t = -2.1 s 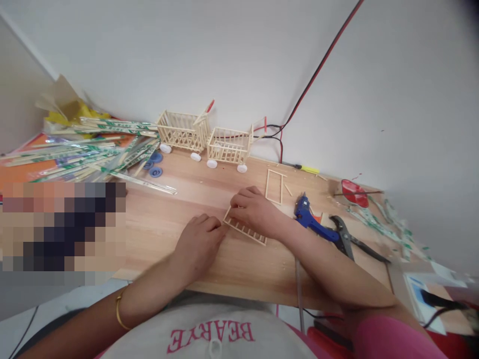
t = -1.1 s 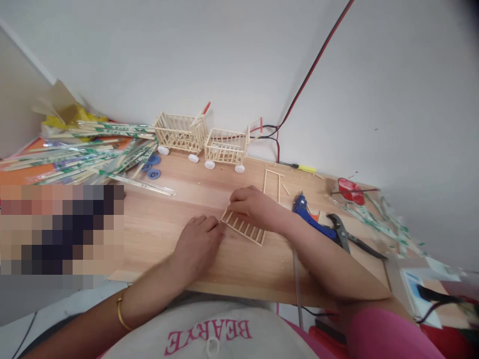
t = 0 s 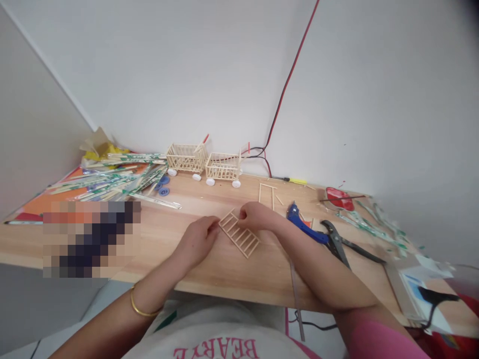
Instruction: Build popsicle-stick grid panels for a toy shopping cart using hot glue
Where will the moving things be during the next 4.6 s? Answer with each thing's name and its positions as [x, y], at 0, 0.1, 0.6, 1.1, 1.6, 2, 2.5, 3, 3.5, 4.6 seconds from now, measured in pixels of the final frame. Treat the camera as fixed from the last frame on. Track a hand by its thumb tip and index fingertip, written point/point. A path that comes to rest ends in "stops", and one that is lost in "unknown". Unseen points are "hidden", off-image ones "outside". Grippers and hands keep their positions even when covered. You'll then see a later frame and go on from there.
ladder-like wooden stick panel: [239, 233] [242, 231] [244, 224] [240, 227] [239, 230] [240, 227] [239, 226] [242, 228] [242, 226] [245, 219]
left hand: [217, 230]/[222, 224] [220, 226]/[221, 219] [232, 219]/[229, 222] [231, 221]/[227, 225] [229, 220]/[225, 224] [229, 220]/[226, 222] [229, 218]/[225, 222] [229, 220]/[227, 223] [230, 220]/[226, 224] [229, 227]/[233, 219]
right hand: [241, 225]/[244, 225] [245, 222]/[247, 224] [249, 219]/[249, 217] [232, 220]/[233, 216] [230, 221]/[230, 217] [231, 215]/[232, 216] [231, 216]/[231, 215] [241, 212]/[238, 208] [240, 210]/[239, 214] [242, 202]/[243, 208]

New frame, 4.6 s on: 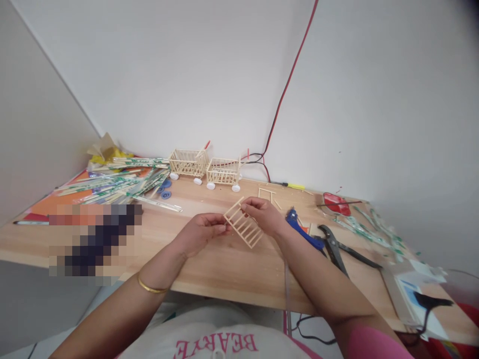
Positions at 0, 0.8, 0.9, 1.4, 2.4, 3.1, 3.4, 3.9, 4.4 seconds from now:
ladder-like wooden stick panel: [243, 222] [249, 212] [249, 212] [256, 223] [241, 214] [240, 237] [241, 238] [242, 244] [238, 240]
left hand: [228, 229]/[232, 222] [177, 200]/[172, 214] [191, 205]/[184, 224] [231, 231]/[242, 231] [226, 255]/[232, 224] [232, 218]/[228, 227] [231, 219]/[226, 231] [235, 225]/[233, 235] [239, 228]/[238, 228]
right hand: [241, 206]/[242, 211] [255, 194]/[252, 199] [254, 194]/[250, 199] [257, 200]/[255, 202] [257, 198]/[258, 207] [246, 218]/[251, 222] [242, 232]/[242, 195] [240, 227]/[236, 219] [238, 229]/[235, 220]

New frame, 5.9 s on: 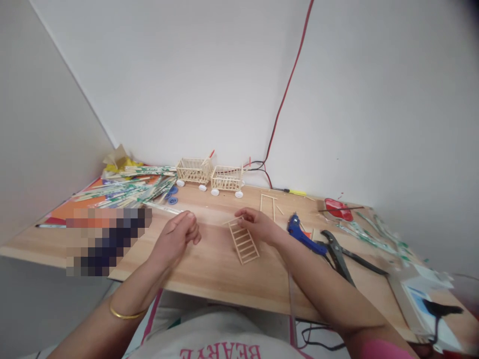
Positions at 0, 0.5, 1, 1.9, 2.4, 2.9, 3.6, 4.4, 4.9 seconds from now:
ladder-like wooden stick panel: [243, 241] [244, 247] [244, 247] [244, 247] [244, 247] [244, 247] [244, 247] [247, 251] [253, 249]
left hand: [196, 212]/[188, 230] [216, 217]/[212, 243] [227, 223]/[226, 233] [263, 260]/[247, 282] [274, 310]/[273, 324] [223, 270]/[211, 290] [210, 249]/[215, 236] [237, 231]/[238, 230] [247, 236]/[245, 238]
right hand: [239, 222]/[236, 216] [218, 230]/[216, 228] [235, 214]/[231, 218] [263, 261]/[262, 276] [294, 307]/[293, 317] [359, 316]/[385, 350] [251, 265]/[251, 260] [253, 245]/[256, 251] [262, 247]/[264, 251]

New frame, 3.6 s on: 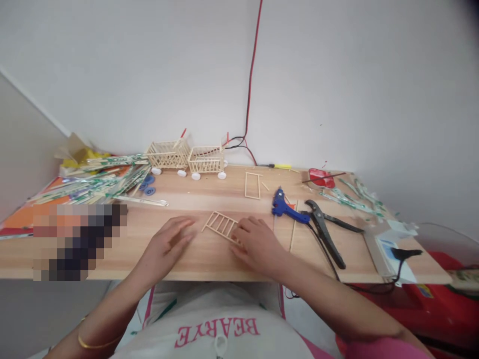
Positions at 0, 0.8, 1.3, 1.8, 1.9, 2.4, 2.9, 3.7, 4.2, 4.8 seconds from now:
ladder-like wooden stick panel: [225, 228] [226, 234] [231, 232] [231, 222] [231, 219] [235, 212] [237, 208] [232, 206] [239, 206] [240, 212]
left hand: [189, 237]/[195, 224] [213, 216]/[216, 215] [223, 220]/[222, 222] [226, 215]/[224, 214] [225, 211]/[223, 212] [232, 209]/[230, 209] [235, 205]/[231, 211] [230, 203]/[227, 206] [223, 201]/[226, 205] [225, 206]/[225, 211]
right hand: [234, 246]/[235, 242] [232, 228]/[236, 232] [241, 228]/[243, 232] [241, 219]/[244, 222] [240, 217]/[244, 221] [234, 209]/[233, 210] [236, 205]/[232, 207] [233, 202]/[228, 203] [238, 192]/[237, 195] [235, 199]/[238, 200]

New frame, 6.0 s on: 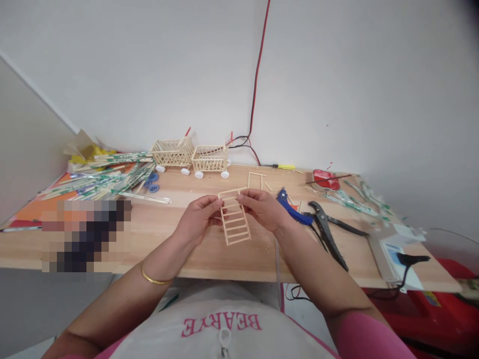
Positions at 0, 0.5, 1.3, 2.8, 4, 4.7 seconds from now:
ladder-like wooden stick panel: [235, 217] [233, 214] [226, 187] [219, 192] [221, 190] [215, 189]
left hand: [225, 201]/[222, 205] [223, 201]/[222, 205] [216, 201]/[217, 202] [233, 208]/[230, 208] [233, 206]/[233, 208] [232, 203]/[230, 206]
right hand: [238, 196]/[238, 202] [239, 194]/[235, 201] [241, 201]/[234, 195] [237, 211]/[239, 212] [236, 207]/[239, 209] [235, 203]/[236, 206]

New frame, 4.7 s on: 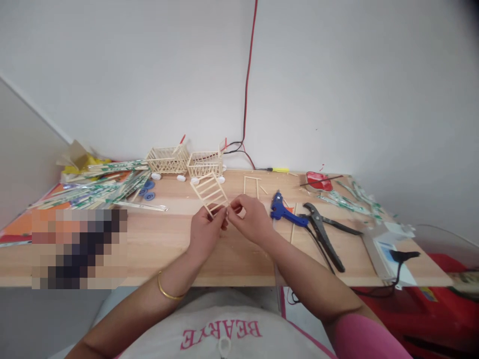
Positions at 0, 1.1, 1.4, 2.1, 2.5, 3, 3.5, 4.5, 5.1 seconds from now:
ladder-like wooden stick panel: [210, 195] [224, 199] [223, 199] [233, 200] [234, 204] [233, 209] [226, 199] [228, 214] [243, 218]
left hand: [228, 209]/[226, 212] [227, 212]/[228, 213] [226, 211]/[226, 212] [228, 211]/[229, 211] [228, 209]/[229, 213] [226, 210]/[228, 209] [213, 200]/[211, 201] [221, 210]/[217, 208] [233, 212]/[229, 212]
right hand: [231, 209]/[232, 211] [239, 211]/[239, 212] [236, 211]/[236, 209] [232, 206]/[232, 210] [232, 210]/[232, 214] [229, 214]/[228, 216] [237, 205]/[237, 203] [287, 208]/[284, 203] [317, 237]/[329, 219]

